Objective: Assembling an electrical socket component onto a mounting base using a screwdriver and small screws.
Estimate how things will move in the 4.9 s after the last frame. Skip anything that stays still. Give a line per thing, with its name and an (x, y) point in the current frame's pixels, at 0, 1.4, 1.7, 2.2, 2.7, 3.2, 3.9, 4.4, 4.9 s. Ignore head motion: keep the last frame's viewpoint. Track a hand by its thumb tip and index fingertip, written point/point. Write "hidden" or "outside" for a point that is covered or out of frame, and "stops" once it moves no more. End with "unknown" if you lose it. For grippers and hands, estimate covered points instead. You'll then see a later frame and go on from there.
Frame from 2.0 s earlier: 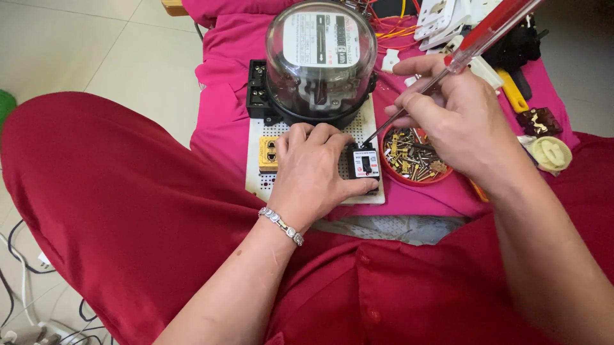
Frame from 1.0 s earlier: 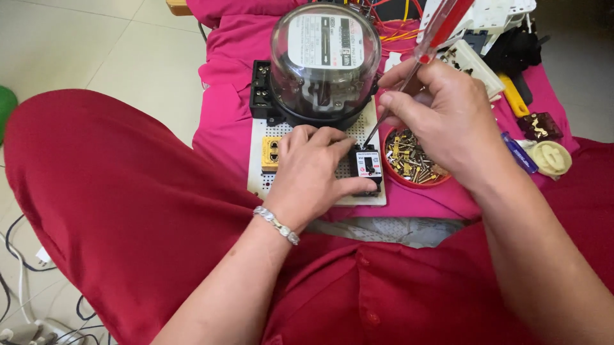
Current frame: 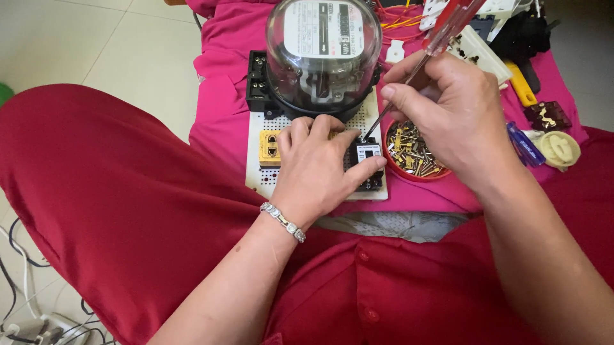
left hand: (382, 162)/(356, 134) (381, 173)/(362, 137) (382, 188)/(358, 127) (382, 184)/(358, 135) stops

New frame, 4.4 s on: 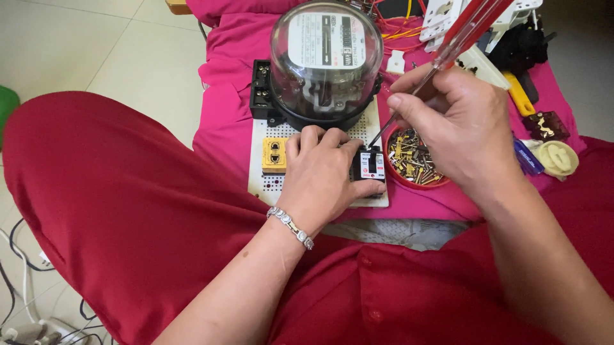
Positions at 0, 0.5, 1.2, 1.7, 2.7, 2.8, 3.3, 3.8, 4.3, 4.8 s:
red-handled screwdriver: (438, 65) (438, 65) (444, 62) (433, 55) (417, 49) (411, 49) (403, 49) (405, 48) (409, 49) (403, 51)
left hand: (382, 187)/(358, 142) (383, 187)/(358, 142) (381, 186)/(357, 142) (381, 187)/(356, 142) (389, 174)/(355, 136) (372, 147)/(363, 122) (373, 134)/(368, 132) (371, 137)/(363, 139) (369, 141)/(365, 138) (367, 143)/(365, 140)
right hand: (401, 100)/(397, 93) (399, 101)/(396, 94) (400, 97)/(404, 91) (395, 91)/(396, 86) (384, 100)/(389, 90) (381, 99)/(388, 93) (387, 86)/(392, 55) (389, 67)/(401, 48) (393, 57)/(417, 40) (383, 70)/(397, 54)

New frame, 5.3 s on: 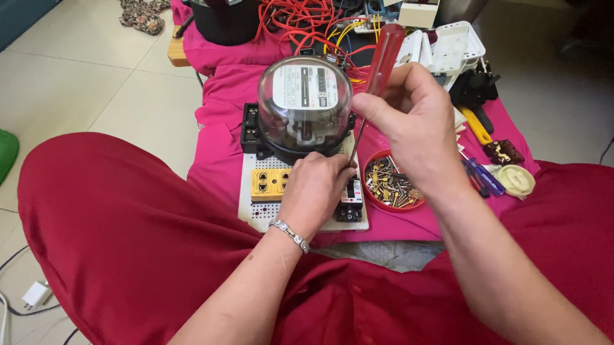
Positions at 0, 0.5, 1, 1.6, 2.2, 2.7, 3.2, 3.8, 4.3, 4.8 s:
red-handled screwdriver: (371, 95) (369, 98) (366, 99) (365, 100) (366, 99) (364, 99) (361, 96) (361, 92) (359, 97) (366, 99)
right hand: (362, 105)/(373, 90) (356, 109)/(354, 98) (360, 111)/(353, 96) (362, 111)/(352, 77) (371, 102)/(352, 41) (359, 97)/(354, 32) (348, 68)/(359, 39) (350, 95)/(356, 67) (351, 105)/(341, 69) (365, 103)/(350, 72)

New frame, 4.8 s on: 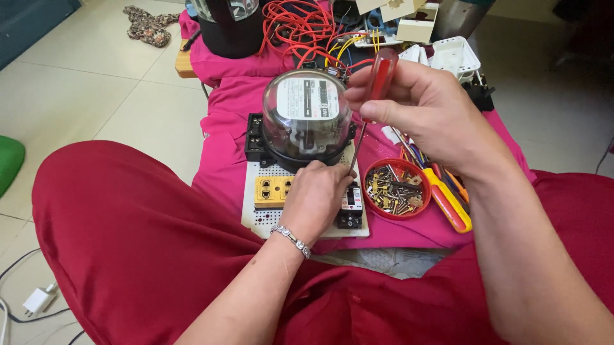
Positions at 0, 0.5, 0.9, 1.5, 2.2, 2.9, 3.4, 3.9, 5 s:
red-handled screwdriver: (369, 109) (366, 113) (364, 109) (465, 105) (453, 110) (418, 110) (383, 108) (379, 102) (375, 75)
left hand: (349, 178)/(346, 179) (349, 178)/(345, 180) (348, 179)/(347, 177) (363, 235)/(346, 177) (361, 232)/(347, 179) (360, 233)/(345, 178) (362, 179)/(354, 161) (359, 165)/(360, 157) (357, 168)/(357, 162)
right hand: (368, 113)/(354, 83) (365, 124)/(345, 83) (348, 110)/(366, 100) (471, 83)/(477, 77) (457, 90)/(463, 82) (414, 96)/(423, 82) (373, 100)/(383, 80) (388, 61)/(388, 16) (349, 36)/(335, 33)

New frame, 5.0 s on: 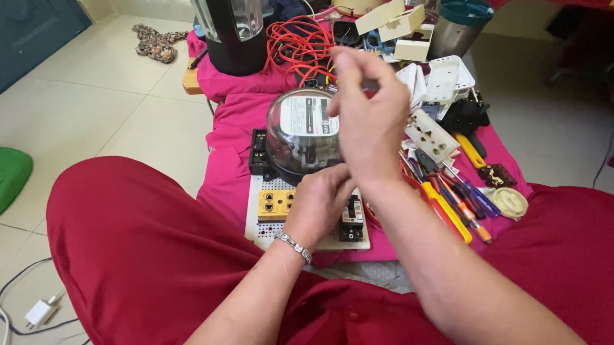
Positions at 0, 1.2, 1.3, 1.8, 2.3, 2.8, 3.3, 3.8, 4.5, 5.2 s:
red-handled screwdriver: (368, 96) (359, 129) (364, 130) (364, 128) (369, 128) (373, 123) (355, 123) (360, 122) (356, 123) (347, 131)
left hand: (354, 182)/(354, 176) (352, 189)/(358, 187) (351, 191)/(357, 188) (350, 190)/(350, 184) (352, 191)/(344, 194) (352, 193)/(351, 194) (353, 193)/(349, 188) (350, 189)/(346, 191) (352, 191)/(349, 193) (349, 193)/(348, 195)
right hand: (343, 61)/(331, 58) (327, 94)/(325, 42) (337, 101)/(316, 54) (342, 95)/(331, 54) (347, 72)/(342, 66) (361, 63)/(356, 47) (337, 85)/(328, 72) (356, 107)/(342, 83) (348, 126)/(354, 104) (348, 132)/(331, 109)

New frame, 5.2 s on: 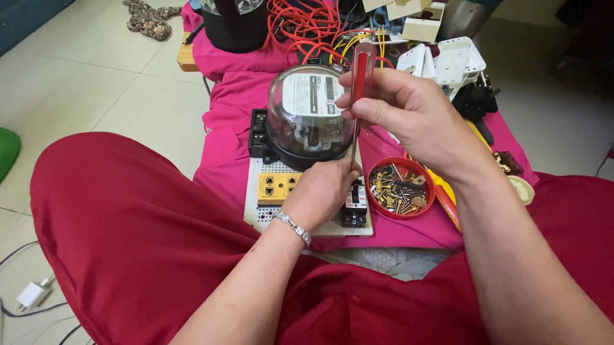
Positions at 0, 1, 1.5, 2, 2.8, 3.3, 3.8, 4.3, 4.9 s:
red-handled screwdriver: (358, 107) (358, 107) (358, 107) (357, 106) (364, 103) (367, 108) (375, 104) (369, 104) (373, 108)
right hand: (359, 108)/(341, 83) (359, 114)/(342, 79) (358, 112)/(343, 86) (356, 113)/(343, 87) (353, 106)/(364, 95) (361, 120)/(349, 94) (359, 107)/(369, 82) (367, 117)/(354, 101) (360, 111)/(371, 108)

